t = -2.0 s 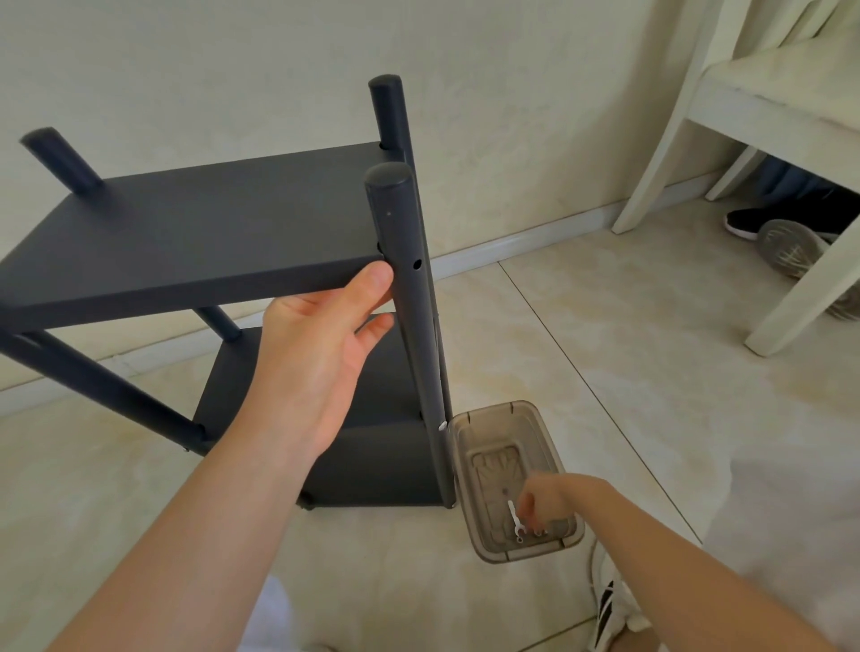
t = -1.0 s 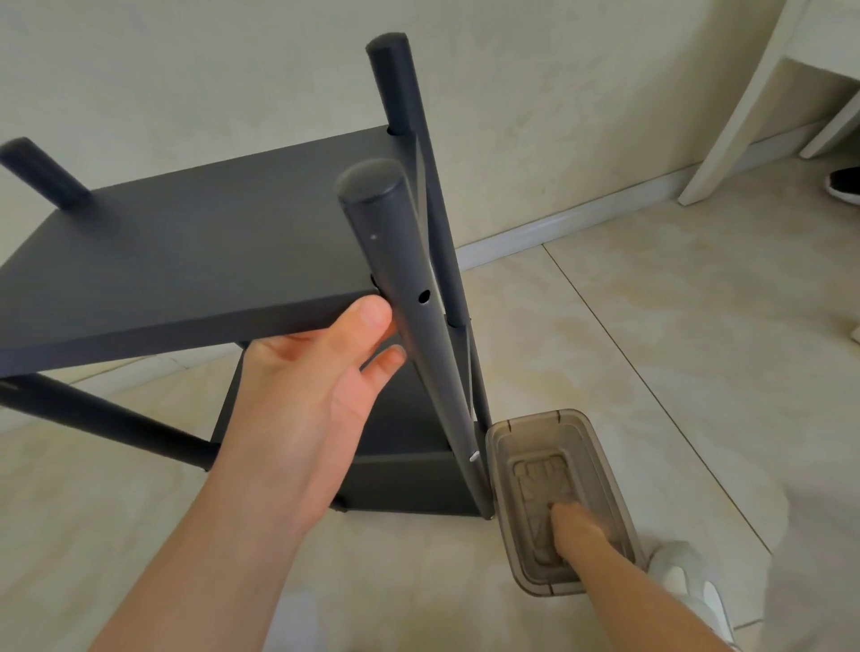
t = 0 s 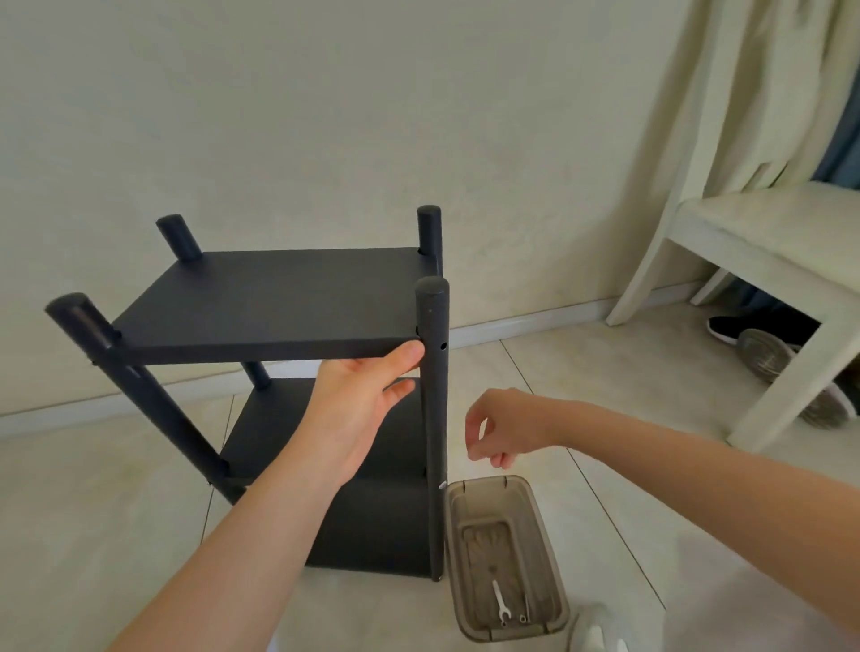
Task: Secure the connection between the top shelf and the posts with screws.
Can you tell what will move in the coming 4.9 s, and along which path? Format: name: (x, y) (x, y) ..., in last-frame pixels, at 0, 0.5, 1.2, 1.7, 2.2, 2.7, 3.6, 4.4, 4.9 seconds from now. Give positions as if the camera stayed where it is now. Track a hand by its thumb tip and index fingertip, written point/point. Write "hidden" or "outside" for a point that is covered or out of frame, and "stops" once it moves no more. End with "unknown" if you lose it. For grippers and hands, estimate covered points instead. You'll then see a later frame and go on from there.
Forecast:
silver screw: hidden (470, 370) (442, 354) (452, 347) (452, 351) (449, 350) stops
left hand: (416, 345)/(411, 319) (416, 343)/(413, 322) (415, 342)/(419, 330) stops
right hand: (466, 450)/(471, 451) (480, 376)/(481, 386) (468, 354)/(454, 354) (476, 354)/(461, 348) (464, 350)/(450, 346) (460, 349)/(450, 346) (459, 350)/(452, 348) (455, 346)/(450, 350) (450, 344)/(452, 350)

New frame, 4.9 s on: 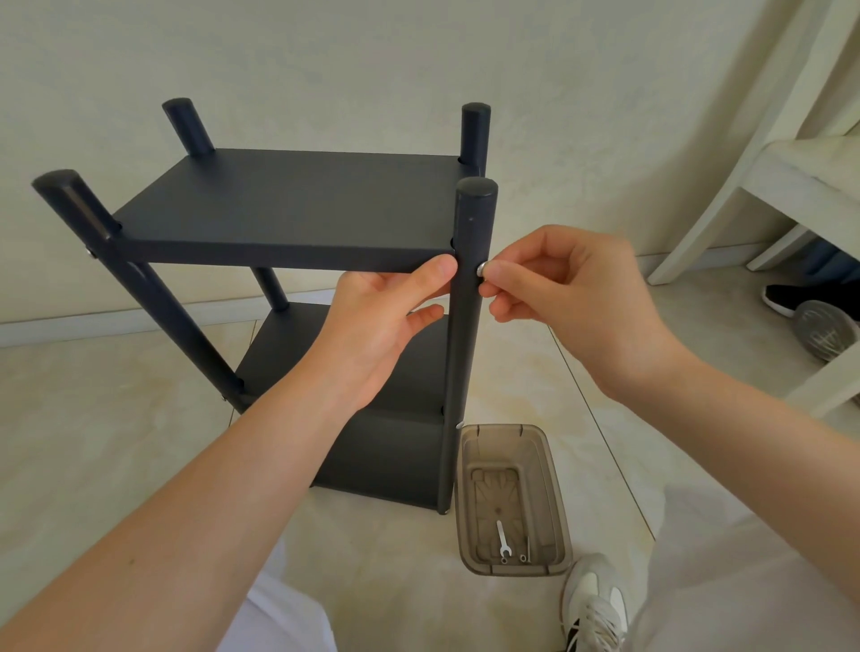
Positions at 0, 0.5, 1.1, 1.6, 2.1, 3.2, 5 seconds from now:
left hand: (451, 261)/(458, 254) (447, 252)/(455, 245) (488, 265)/(441, 234) (480, 255)/(457, 222) (479, 257)/(446, 216) (489, 251)/(457, 229) unknown
right hand: (488, 267)/(490, 274) (477, 262)/(476, 196) (478, 266)/(465, 221) (478, 213)/(447, 242) (469, 221)/(448, 235) (504, 452)/(504, 460) (469, 470)/(480, 485)

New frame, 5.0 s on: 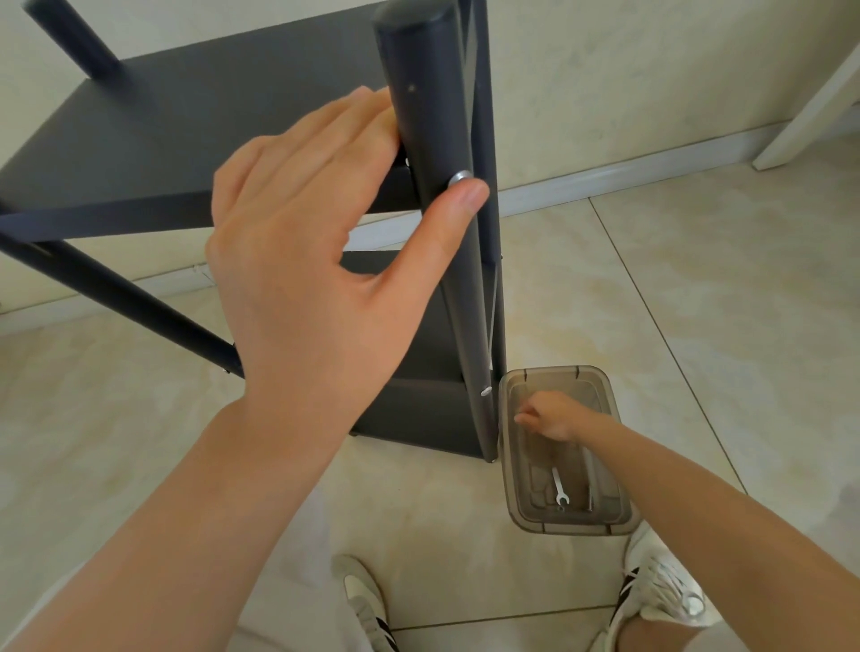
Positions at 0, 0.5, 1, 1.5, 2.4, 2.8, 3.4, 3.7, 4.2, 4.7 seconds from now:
black three-tier shelf rack: hidden (285, 247) (278, 270) (236, 291) (140, 345) (210, 375) (240, 377) (240, 377) (237, 386) (241, 379)
silver screw: hidden (462, 183) (463, 157) (335, 114) hidden hidden hidden hidden hidden (113, 470)
translucent brown plastic box: (564, 450) (562, 410) (566, 397) stops
right hand: (516, 418)/(530, 434) (524, 357)/(536, 376) (511, 307)/(490, 325) (457, 279)/(438, 307) (234, 222)/(249, 242) (260, 302)/(266, 298) (256, 331)/(277, 338) (255, 334)/(284, 340) (238, 346)/(267, 335) (147, 392)/(172, 392)

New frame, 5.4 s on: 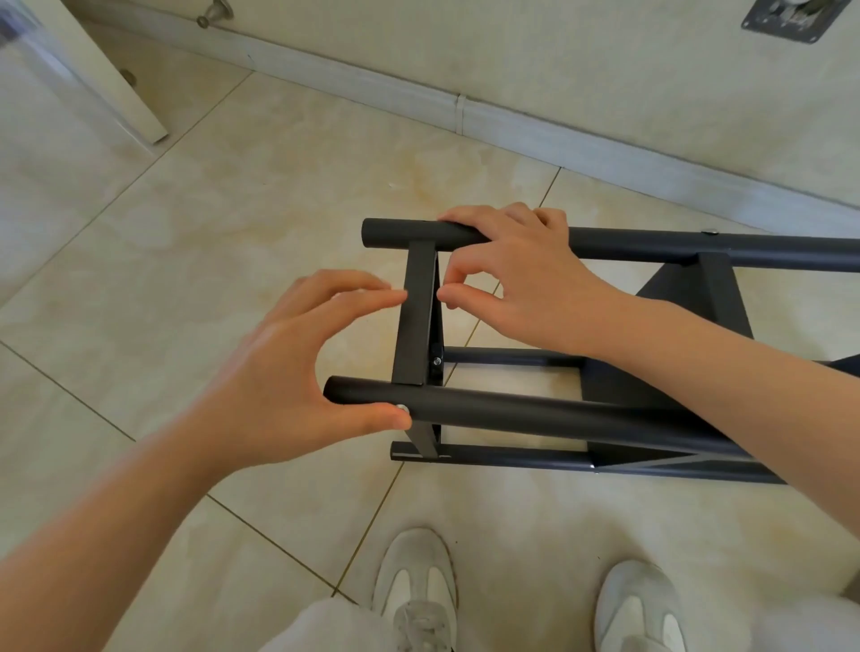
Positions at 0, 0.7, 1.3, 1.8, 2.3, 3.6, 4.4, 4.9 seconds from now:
black three-tier shelf rack: (652, 376) (655, 393) (663, 375) (658, 354) (653, 350) (662, 343) (656, 337) (655, 338)
silver screw: (402, 409) (395, 437) stops
small metal nut: (442, 296) (438, 309) (454, 360) hidden hidden hidden hidden hidden
left hand: (409, 415)/(414, 297) (413, 431)/(433, 325) (413, 429)/(424, 328) (412, 428)/(420, 330) stops
right hand: (434, 288)/(452, 305) (436, 298)/(449, 312) (458, 363)/(446, 355) (413, 389)/(406, 386) (410, 399)/(407, 392) (403, 404)/(406, 418) (401, 405)/(392, 417) (401, 404)/(395, 422)

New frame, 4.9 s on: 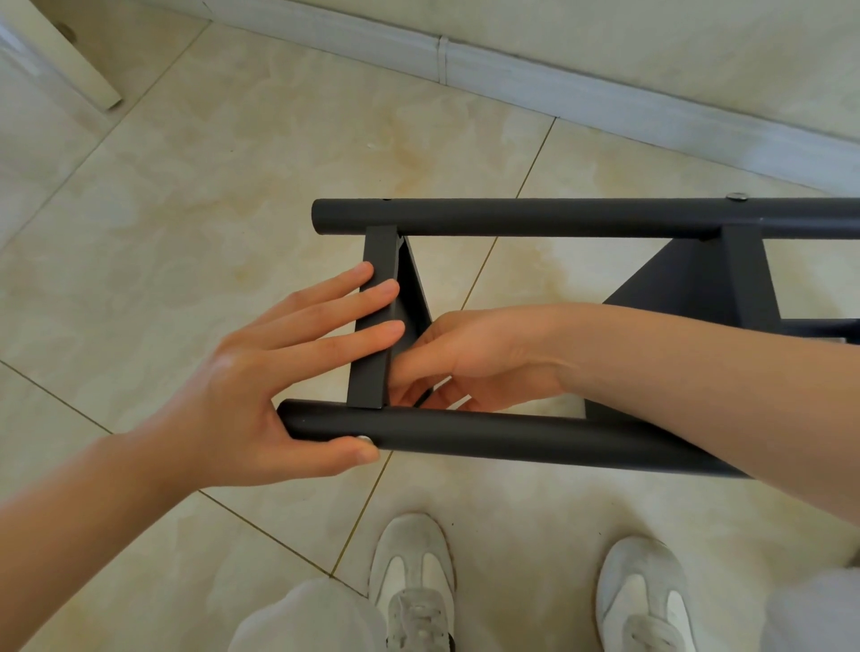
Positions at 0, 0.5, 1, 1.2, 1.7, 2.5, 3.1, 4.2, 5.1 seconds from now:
black three-tier shelf rack: (668, 309) (672, 305) (674, 305) (677, 302) (678, 304) (674, 309) (673, 309) (674, 312) (707, 329)
left hand: (394, 422)/(390, 314) (393, 423)/(388, 315) (393, 423)/(388, 315) (394, 420)/(389, 313) (392, 422)/(387, 315) (391, 423)/(387, 318) (393, 417)/(386, 314) (394, 420)/(387, 314) (387, 413)/(334, 339)
right hand: (377, 395)/(372, 413) (380, 396)/(382, 408) (380, 399)/(378, 412) (383, 394)/(382, 405) (385, 397)/(384, 405) (374, 395)/(365, 412) (382, 398)/(380, 404) (374, 393)/(378, 408) (486, 412)/(452, 385)

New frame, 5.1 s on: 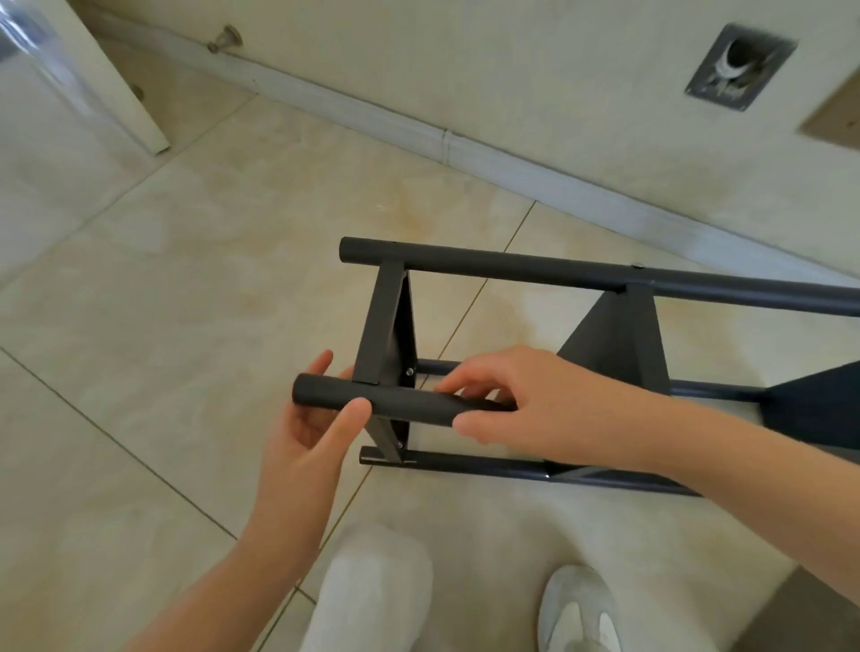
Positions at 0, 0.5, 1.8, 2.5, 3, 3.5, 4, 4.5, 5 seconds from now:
black three-tier shelf rack: (605, 363) (633, 353) outside hidden hidden hidden hidden hidden hidden
left hand: (374, 407)/(339, 351) (366, 367)/(368, 337) unknown
right hand: (448, 413)/(425, 394) (549, 397)/(492, 376) outside outside unknown

